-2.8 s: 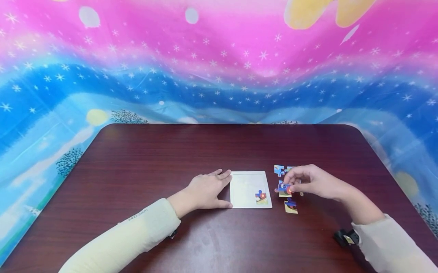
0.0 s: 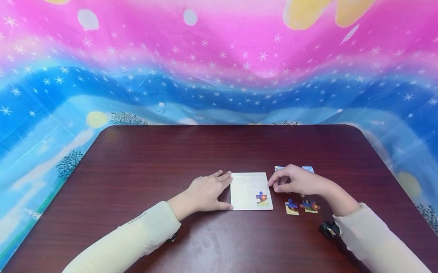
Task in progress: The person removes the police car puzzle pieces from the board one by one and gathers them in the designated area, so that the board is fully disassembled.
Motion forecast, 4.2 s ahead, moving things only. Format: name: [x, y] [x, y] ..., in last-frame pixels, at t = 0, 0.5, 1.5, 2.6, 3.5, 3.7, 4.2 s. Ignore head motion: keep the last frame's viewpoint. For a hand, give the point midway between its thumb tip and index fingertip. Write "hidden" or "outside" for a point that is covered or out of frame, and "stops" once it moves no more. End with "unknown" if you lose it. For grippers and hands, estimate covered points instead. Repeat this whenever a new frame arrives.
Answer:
blue and yellow puzzle corner piece: [262, 199] [262, 199] [262, 200] [281, 190] [312, 192] [318, 192] [330, 201]
right hand: [274, 190] [265, 194] [266, 195] [283, 185] [316, 184] [322, 187] [334, 195]

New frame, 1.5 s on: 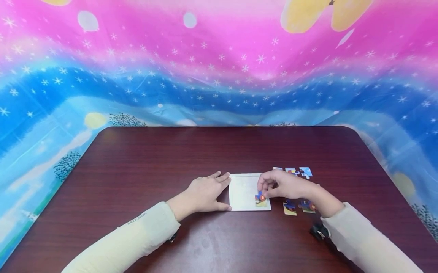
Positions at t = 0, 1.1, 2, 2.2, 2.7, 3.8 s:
blue and yellow puzzle corner piece: [261, 200] [279, 190] [309, 192] [316, 193] [327, 201] [326, 206]
right hand: [264, 195] [280, 185] [313, 185] [319, 188] [331, 195] [329, 198]

